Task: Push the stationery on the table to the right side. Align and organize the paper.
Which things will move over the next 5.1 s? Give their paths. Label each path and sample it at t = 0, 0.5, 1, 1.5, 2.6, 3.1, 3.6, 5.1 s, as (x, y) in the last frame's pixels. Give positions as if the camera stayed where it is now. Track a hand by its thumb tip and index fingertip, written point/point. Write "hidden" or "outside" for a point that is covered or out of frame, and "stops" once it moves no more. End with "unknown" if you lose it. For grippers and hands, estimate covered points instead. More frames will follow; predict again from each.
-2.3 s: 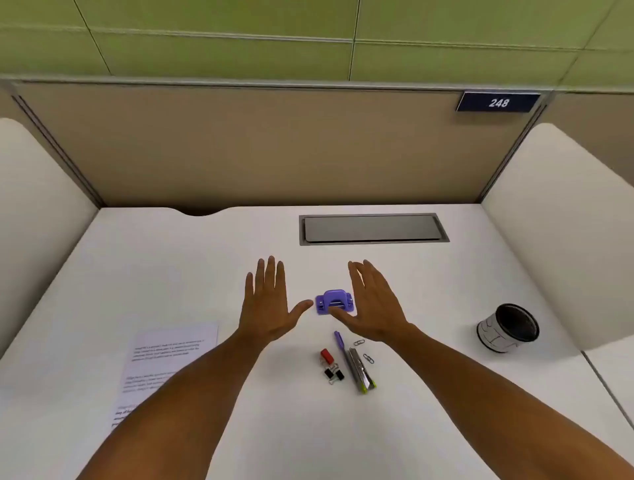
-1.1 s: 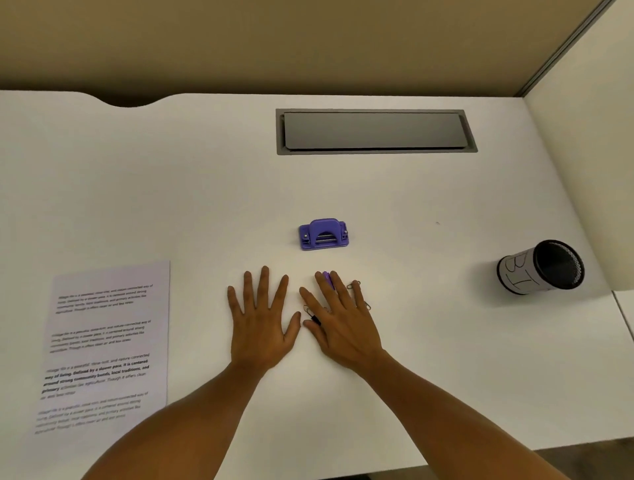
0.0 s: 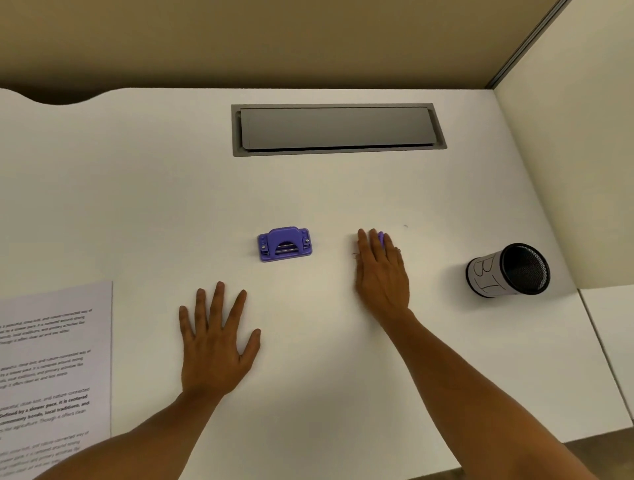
bunch of small stationery (pen, stapler, clips): (379, 255) (423, 215) (425, 210) (424, 214) (423, 225) stops
left hand: (256, 331)/(238, 295) (255, 329)/(237, 296) (255, 331)/(237, 297) (255, 331)/(237, 295) (233, 355)/(218, 316) (153, 381)/(138, 347) (4, 441)/outside outside
right hand: (364, 259)/(366, 235) (409, 210)/(419, 191) (410, 206)/(421, 187) (401, 216)/(424, 191) (271, 325)/(292, 283) (203, 359)/(212, 307) (120, 401)/(137, 346) (77, 389)/(92, 388)

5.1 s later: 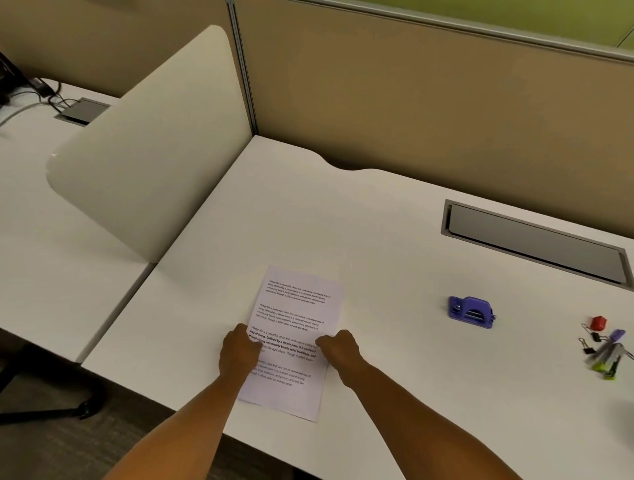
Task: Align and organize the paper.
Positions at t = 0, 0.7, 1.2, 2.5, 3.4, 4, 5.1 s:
stack of printed paper: (292, 338) (292, 350) (308, 368) (317, 342) (333, 333) (334, 348) (363, 334)
left hand: (261, 343)/(251, 336) (256, 345)/(259, 340) (277, 349)/(280, 341) (270, 346)/(270, 339) (303, 357)/(295, 345) (305, 310)/(316, 318) (342, 309)/(344, 300)
right hand: (321, 343)/(321, 348) (357, 299)/(363, 293) (353, 329)/(355, 334) (371, 322)/(366, 316) (361, 343)/(361, 331) (364, 345)/(357, 336) (412, 342)/(400, 340)

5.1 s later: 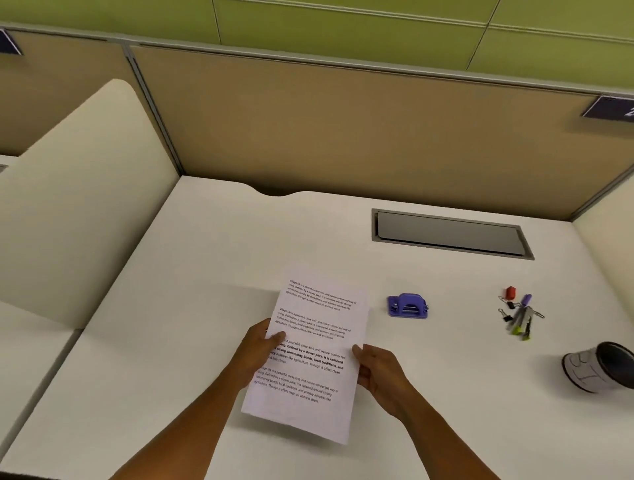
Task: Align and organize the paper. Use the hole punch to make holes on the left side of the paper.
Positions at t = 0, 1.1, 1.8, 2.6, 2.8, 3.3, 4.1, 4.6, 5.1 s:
stack of printed paper: (310, 351) (406, 371) (417, 365) (414, 360) (415, 358) (416, 359) (413, 351) (408, 350) (405, 351)
left hand: (285, 331)/(287, 322) (390, 327)/(390, 327) (405, 291)/(404, 284) (406, 297)/(404, 294) (408, 295)/(403, 294) (409, 295)/(403, 293) (410, 295)/(404, 293) (408, 295)/(404, 294) (428, 289)/(414, 278)
right hand: (354, 347)/(345, 349) (427, 400)/(426, 393) (421, 392)/(423, 387) (410, 380)/(413, 379) (410, 379)/(416, 377) (410, 379)/(416, 377) (405, 368)/(412, 369) (401, 369)/(405, 369) (423, 388)/(414, 388)

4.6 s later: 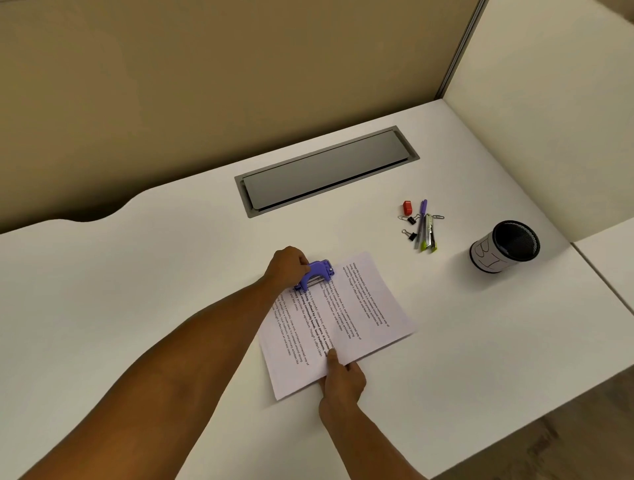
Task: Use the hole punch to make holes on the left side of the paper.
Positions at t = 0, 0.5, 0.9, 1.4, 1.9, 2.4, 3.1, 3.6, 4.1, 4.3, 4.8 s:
stack of printed paper: (332, 322) (328, 325) (333, 322) (333, 322) (333, 322) (333, 322) (333, 322) (333, 322) (334, 322) (333, 322) (337, 338)
purple hole punch: (314, 274) (315, 274) (325, 272) (326, 271) (326, 270) (326, 270) (326, 270) (313, 276) stops
left hand: (308, 266)/(304, 265) (325, 249)/(309, 240) (328, 248)/(306, 233) (328, 246)/(305, 223) (326, 247)/(304, 225) (323, 248)/(308, 224) (322, 247)/(308, 229) (285, 276)/(284, 263) (302, 299)/(287, 281) (301, 300)/(286, 281) (299, 303)/(292, 300)
right hand: (328, 352)/(332, 348) (354, 360)/(346, 364) (347, 353)/(363, 330) (346, 359)/(367, 331) (346, 361)/(367, 331) (345, 361)/(367, 331) (346, 359)/(368, 330) (346, 361)/(368, 330) (347, 360)/(368, 330) (347, 359)/(368, 330) (354, 374)/(373, 344)

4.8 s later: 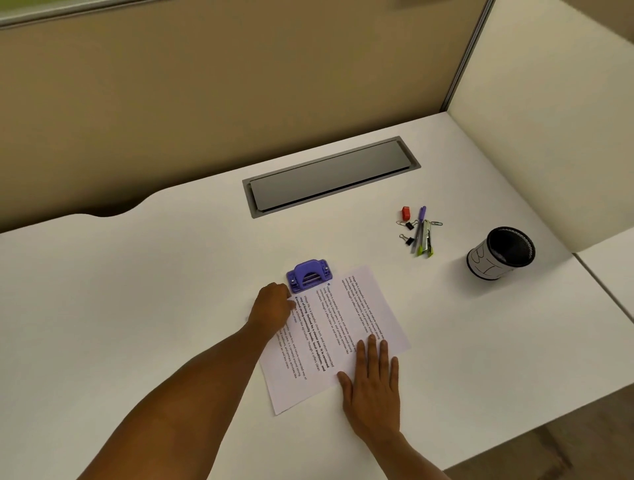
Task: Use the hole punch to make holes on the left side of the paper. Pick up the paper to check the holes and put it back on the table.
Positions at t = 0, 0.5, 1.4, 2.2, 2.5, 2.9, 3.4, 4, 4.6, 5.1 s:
stack of printed paper: (330, 336) (328, 362) (311, 373) (290, 365) (293, 376) (298, 374) (289, 387) (286, 368) (275, 376) (294, 370)
left hand: (294, 300)/(288, 298) (301, 326)/(295, 313) (266, 367)/(266, 362) (249, 388)/(247, 379) (252, 395)/(244, 374) (249, 402)/(245, 389) (248, 407)/(238, 388) (242, 399)/(236, 382) (232, 394)/(233, 387) (256, 387)/(247, 369)
right hand: (343, 372)/(364, 344) (349, 394)/(364, 364) (356, 367)/(349, 357) (340, 364)/(325, 364) (334, 371)/(326, 353) (347, 368)/(333, 356) (345, 377)/(328, 373) (340, 366)/(330, 361) (336, 366)/(334, 359) (338, 370)/(328, 357)

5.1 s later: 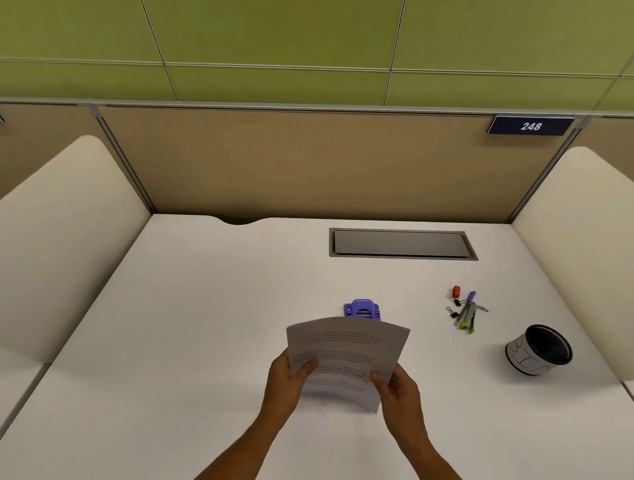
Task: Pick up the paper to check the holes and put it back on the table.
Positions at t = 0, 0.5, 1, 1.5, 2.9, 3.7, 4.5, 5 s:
stack of printed paper: (343, 360) (340, 357) (340, 353) (338, 353) (277, 358) (246, 354) (252, 359) (244, 347)
left hand: (315, 358)/(311, 345) (302, 362)/(302, 346) (300, 356)/(305, 340) (299, 357)/(304, 343) (233, 358)/(235, 354) (215, 366)/(211, 350) (226, 378)/(218, 360) (214, 364)/(213, 353)
right hand: (375, 374)/(371, 360) (377, 367)/(370, 356) (377, 365)/(370, 350) (377, 363)/(369, 352) (317, 346)/(312, 347) (281, 355)/(272, 344) (288, 360)/(278, 347) (281, 347)/(272, 341)

